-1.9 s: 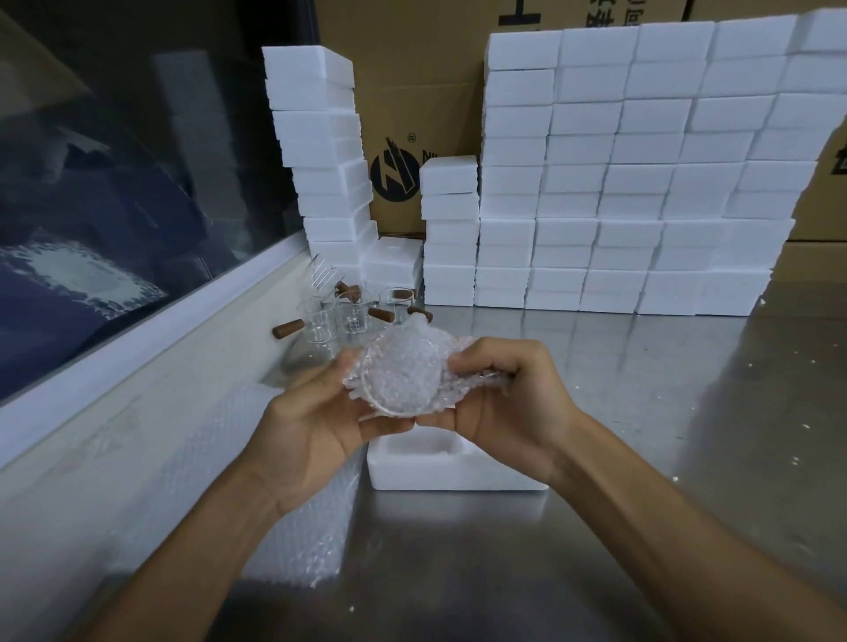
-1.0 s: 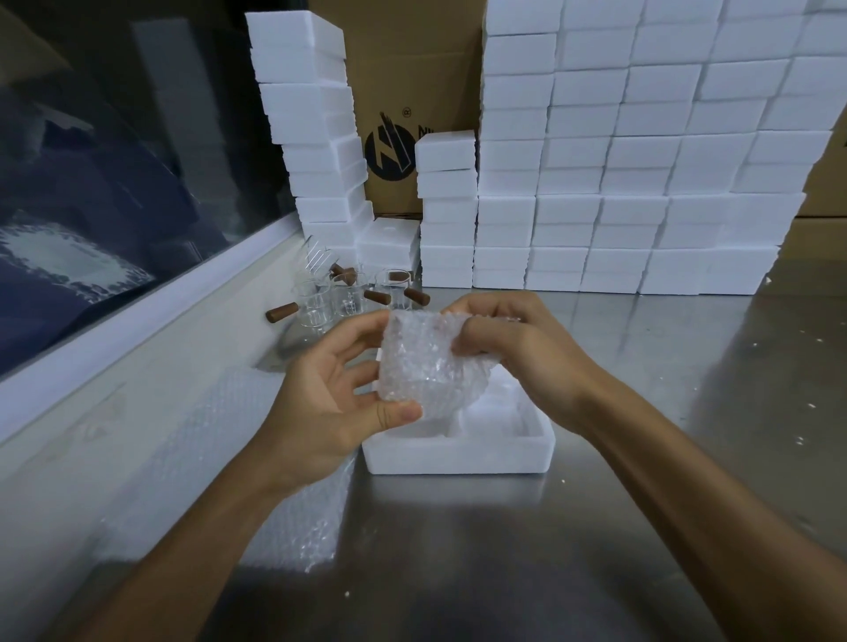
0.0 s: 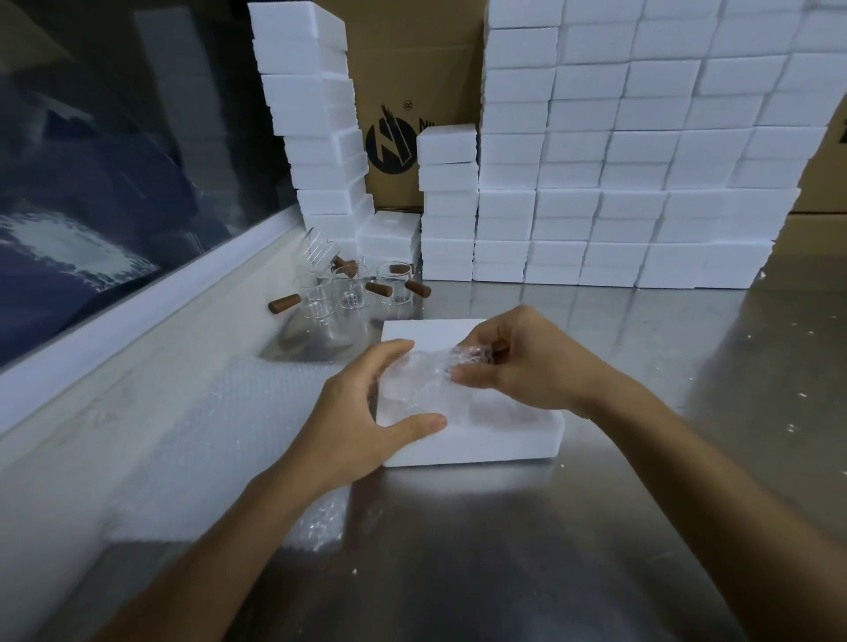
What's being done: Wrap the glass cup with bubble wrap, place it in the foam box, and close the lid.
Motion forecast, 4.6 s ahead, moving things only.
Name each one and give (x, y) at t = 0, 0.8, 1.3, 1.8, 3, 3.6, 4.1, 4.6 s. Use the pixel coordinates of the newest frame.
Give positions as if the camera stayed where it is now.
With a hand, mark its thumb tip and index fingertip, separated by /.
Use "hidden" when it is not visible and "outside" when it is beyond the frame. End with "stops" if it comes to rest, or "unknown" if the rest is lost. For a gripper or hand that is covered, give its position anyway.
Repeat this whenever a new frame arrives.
bubble-wrapped glass cup: (426, 380) (443, 387) (443, 378) (439, 379) hidden hidden hidden hidden
white foam box lid: (431, 334) (431, 334) (431, 334) (431, 334) (467, 364) (459, 360) (456, 366) (458, 369)
left hand: (449, 422)/(420, 340) (440, 398)/(427, 345) (435, 385)/(417, 333) (387, 354)/(373, 326) (418, 376)/(393, 365) (427, 383)/(387, 355) (422, 398)/(393, 359) (410, 411)/(388, 351)
right hand: (448, 369)/(449, 365) (503, 395)/(490, 381) (496, 381)/(489, 371) (521, 350)/(525, 321) (549, 337)/(556, 354) (531, 352)/(535, 357) (503, 368)/(511, 346) (493, 399)/(502, 337)

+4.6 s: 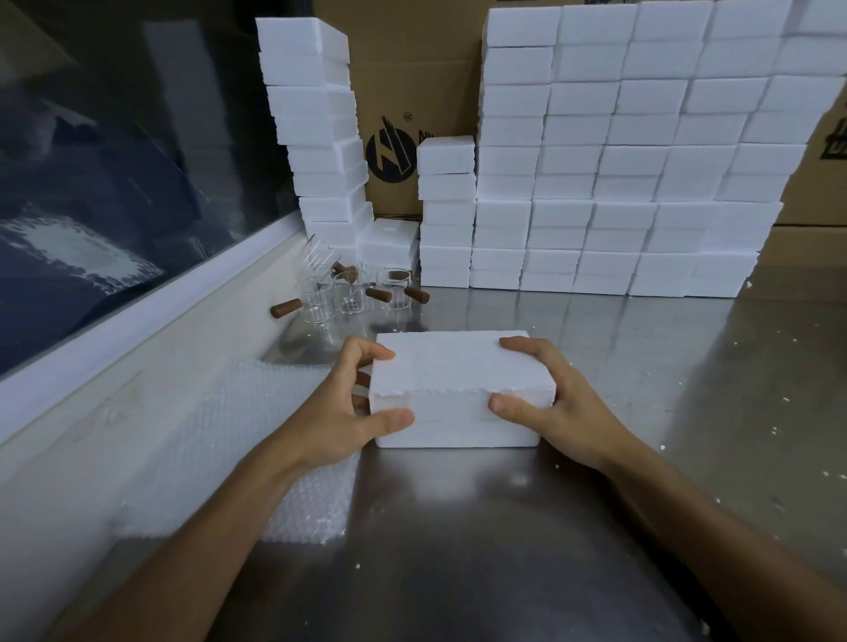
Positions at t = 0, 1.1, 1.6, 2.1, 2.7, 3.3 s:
white foam box base: (458, 428) (454, 429) (442, 389) (384, 396) (396, 402) (399, 408)
white foam box lid: (459, 371) (459, 371) (456, 343) (391, 341) (411, 355) (412, 359)
left hand: (411, 412)/(390, 355) (407, 423)/(403, 349) (404, 358)/(355, 308) (363, 318)/(361, 320) (371, 324)/(359, 311) (375, 325)/(350, 319)
right hand: (492, 401)/(499, 342) (496, 432)/(506, 350) (484, 405)/(510, 332) (415, 437)/(419, 346) (424, 429)/(423, 359) (422, 432)/(425, 361)

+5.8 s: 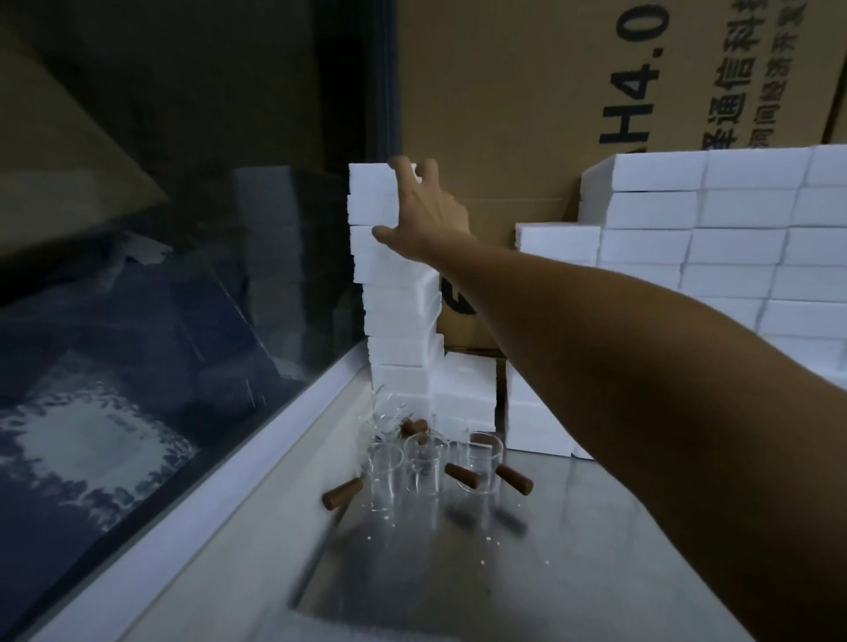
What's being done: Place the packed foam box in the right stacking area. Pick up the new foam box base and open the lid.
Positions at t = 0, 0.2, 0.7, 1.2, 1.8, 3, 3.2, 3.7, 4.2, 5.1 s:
white foam box lid: hidden hidden hidden hidden outside (600, 637) (590, 620) (574, 619) stops

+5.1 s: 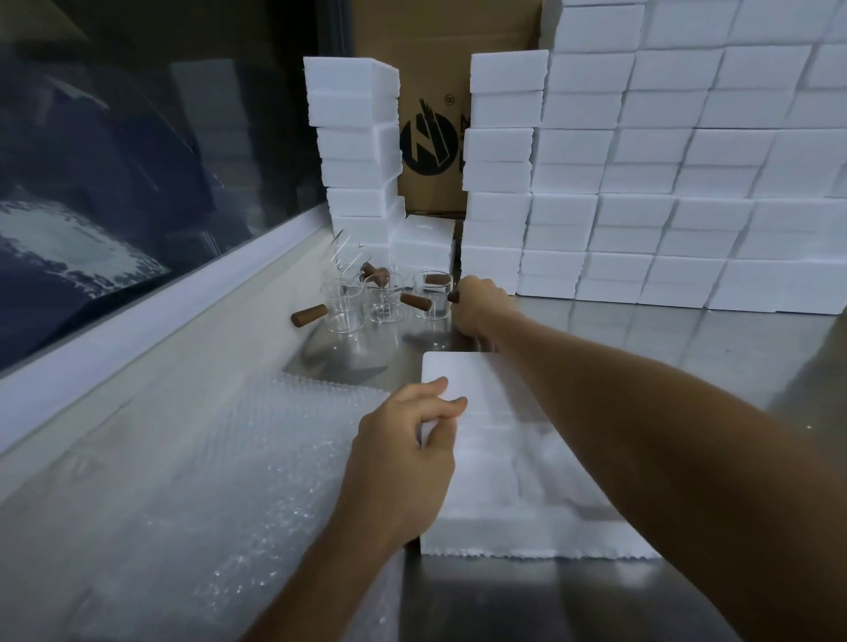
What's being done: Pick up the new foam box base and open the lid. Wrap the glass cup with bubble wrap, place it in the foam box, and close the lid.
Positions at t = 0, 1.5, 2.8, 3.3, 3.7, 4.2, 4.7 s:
glass cup with wooden handle: (434, 295) (619, 486) (680, 463) (672, 454) (704, 444) (736, 451) (743, 428)
bubble wrap sheet: (251, 510) (251, 510) (274, 539) (359, 469) (396, 447) (421, 457) (465, 484)
left hand: (445, 414)/(467, 396) (527, 477)/(528, 383) (445, 435)/(433, 430) (444, 443)/(437, 452) (368, 436)/(417, 398) (390, 408)/(373, 392) (428, 427)/(430, 416)
right hand: (458, 305)/(457, 300) (618, 557)/(670, 516) (612, 524)/(697, 354) (609, 507)/(691, 358) (619, 513)/(730, 332) (749, 455)/(738, 339) (754, 412)/(704, 374)

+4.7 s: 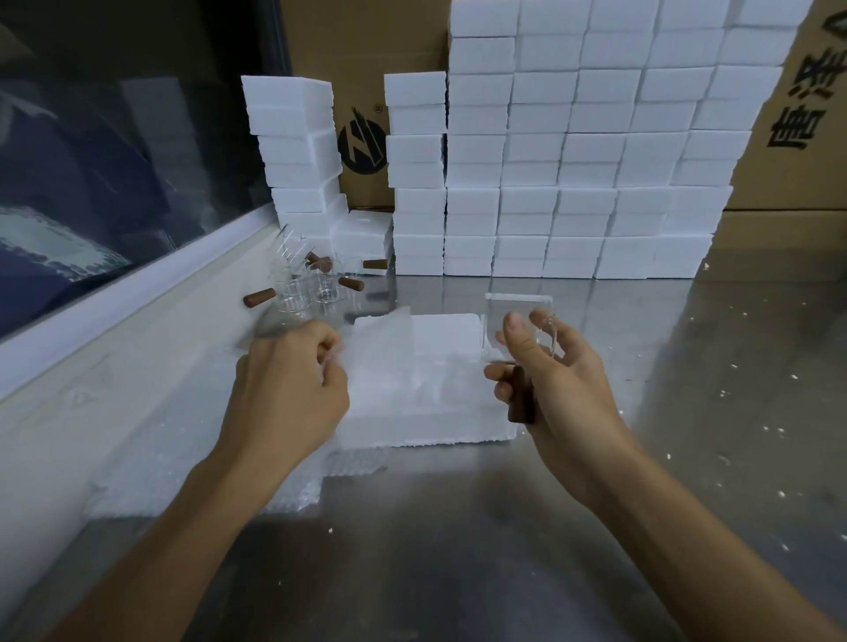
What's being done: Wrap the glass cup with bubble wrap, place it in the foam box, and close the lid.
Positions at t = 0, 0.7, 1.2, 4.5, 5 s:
glass cup with wooden handle: (517, 328) (492, 313) (426, 350) (419, 357) (436, 352)
bubble wrap sheet: (357, 384) (325, 366) (384, 328) (470, 376) (474, 302)
left hand: (337, 355)/(338, 347) (323, 368)/(337, 331) (370, 413)/(384, 347) (437, 346)/(419, 318) (438, 317)/(437, 303)
right hand: (508, 313)/(520, 306) (507, 313)/(480, 321) (479, 316)/(387, 367) (487, 349)/(482, 338) (479, 332)/(471, 347)

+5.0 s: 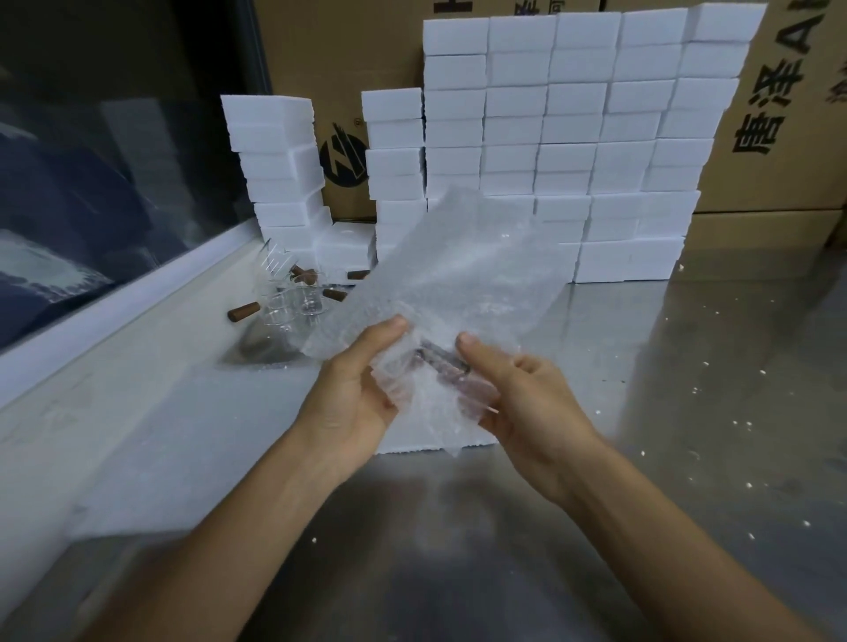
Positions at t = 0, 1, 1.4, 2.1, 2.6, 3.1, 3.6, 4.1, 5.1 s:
glass cup with wooden handle: (413, 360) (428, 382) (428, 374) (445, 369) (466, 384) (413, 349) (429, 374) (425, 386) (449, 372)
bubble wrap sheet: (443, 311) (428, 353) (425, 361) (446, 388) (466, 384) (427, 349) (429, 374) (425, 386) (449, 372)
left hand: (412, 327)/(415, 312) (450, 377)/(463, 333) (447, 379)/(451, 326) (430, 362)/(426, 328) (504, 411)/(492, 396) (430, 368)/(407, 319) (463, 414)/(438, 328) (472, 404)/(445, 369) (422, 349)/(448, 344)
right hand: (453, 339)/(446, 354) (485, 335)/(457, 350) (473, 325)/(498, 396) (479, 331)/(485, 381) (509, 313)/(513, 369) (483, 323)/(450, 319) (462, 367)/(427, 360) (428, 366)/(451, 410) (436, 387)/(432, 352)

